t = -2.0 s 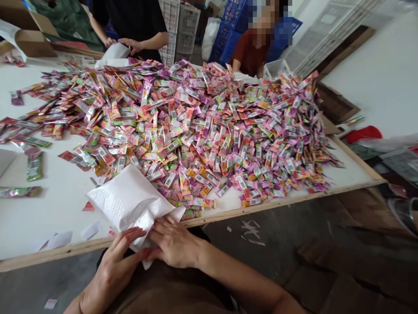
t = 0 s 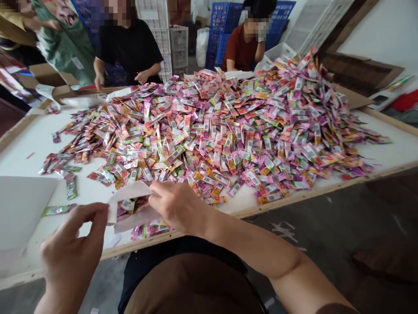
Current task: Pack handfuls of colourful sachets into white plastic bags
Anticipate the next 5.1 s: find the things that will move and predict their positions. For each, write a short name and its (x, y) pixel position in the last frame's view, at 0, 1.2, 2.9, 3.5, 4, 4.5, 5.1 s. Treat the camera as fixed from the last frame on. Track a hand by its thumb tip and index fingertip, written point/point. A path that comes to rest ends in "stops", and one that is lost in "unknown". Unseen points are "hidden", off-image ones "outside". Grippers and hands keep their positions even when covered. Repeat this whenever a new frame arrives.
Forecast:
white plastic bag: (133, 206) (120, 230) (145, 215) (149, 219) (145, 223) (149, 223) (127, 222)
left hand: (105, 210)/(109, 206) (127, 219)/(132, 201) (158, 230)/(163, 219) (154, 247)/(167, 230) (149, 260)/(147, 238) (152, 256)/(163, 236) (134, 265)/(140, 257)
right hand: (156, 201)/(158, 207) (164, 222)/(154, 228) (145, 213)/(142, 223) (194, 210)/(194, 205) (147, 283)/(146, 285) (268, 236)/(266, 237) (173, 251)/(167, 236)

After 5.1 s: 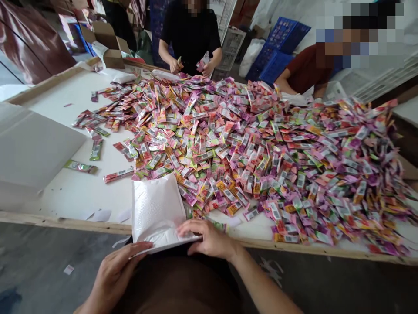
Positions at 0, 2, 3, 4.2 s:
white plastic bag: (157, 212) hidden (95, 84) (95, 84)
bunch of colourful sachets: hidden hidden (145, 192) (165, 219)
right hand: (186, 257)/(180, 238) (199, 192)/(198, 199) (190, 191)/(191, 190) (191, 195)/(193, 192)

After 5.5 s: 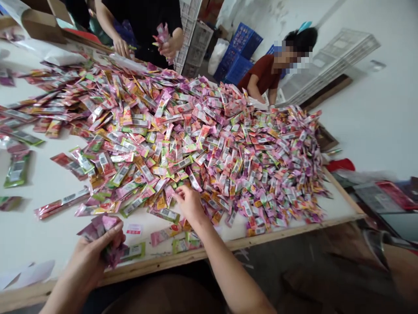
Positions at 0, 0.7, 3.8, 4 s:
bunch of colourful sachets: (104, 237) (128, 237) (75, 251) (94, 253)
left hand: (123, 224)/(112, 237) (145, 225)/(140, 225) (84, 233)/(79, 232) (116, 236)/(113, 222)
right hand: (173, 195)/(173, 193) (192, 217)/(190, 214) (162, 216)/(168, 207) (161, 223)/(164, 218)

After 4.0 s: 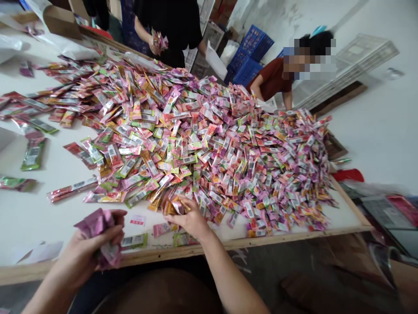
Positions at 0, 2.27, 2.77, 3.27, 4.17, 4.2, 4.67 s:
bunch of colourful sachets: (103, 235) hidden hidden (52, 237) (46, 241) (47, 240) (119, 230)
right hand: (166, 214)/(169, 210) (212, 209)/(210, 208) (188, 237)/(188, 234) (168, 215)/(171, 203) (139, 238)/(131, 234) (131, 242)/(123, 240) (129, 226)/(134, 213)

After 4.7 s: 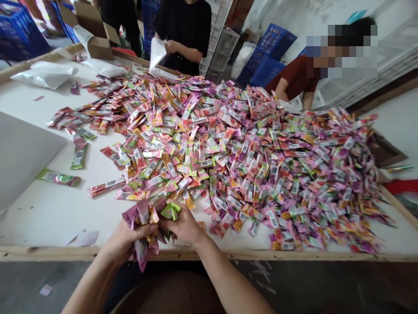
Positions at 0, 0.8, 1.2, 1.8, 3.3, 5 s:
bunch of colourful sachets: (145, 227) (159, 229) (144, 240) (65, 230) (63, 232) (87, 219)
left hand: (156, 226)/(152, 217) (166, 228)/(167, 213) (164, 244)/(157, 221) (70, 221)/(67, 201) (64, 230)/(69, 201) (92, 215)/(99, 194)
right hand: (154, 224)/(157, 213) (170, 202)/(162, 191) (141, 225)/(144, 215) (189, 192)/(186, 186) (125, 157)/(133, 150) (124, 176)/(129, 174)

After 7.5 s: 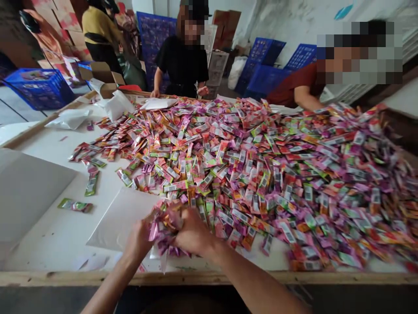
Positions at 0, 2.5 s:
right hand: (167, 233)/(162, 215) (155, 217)/(160, 209)

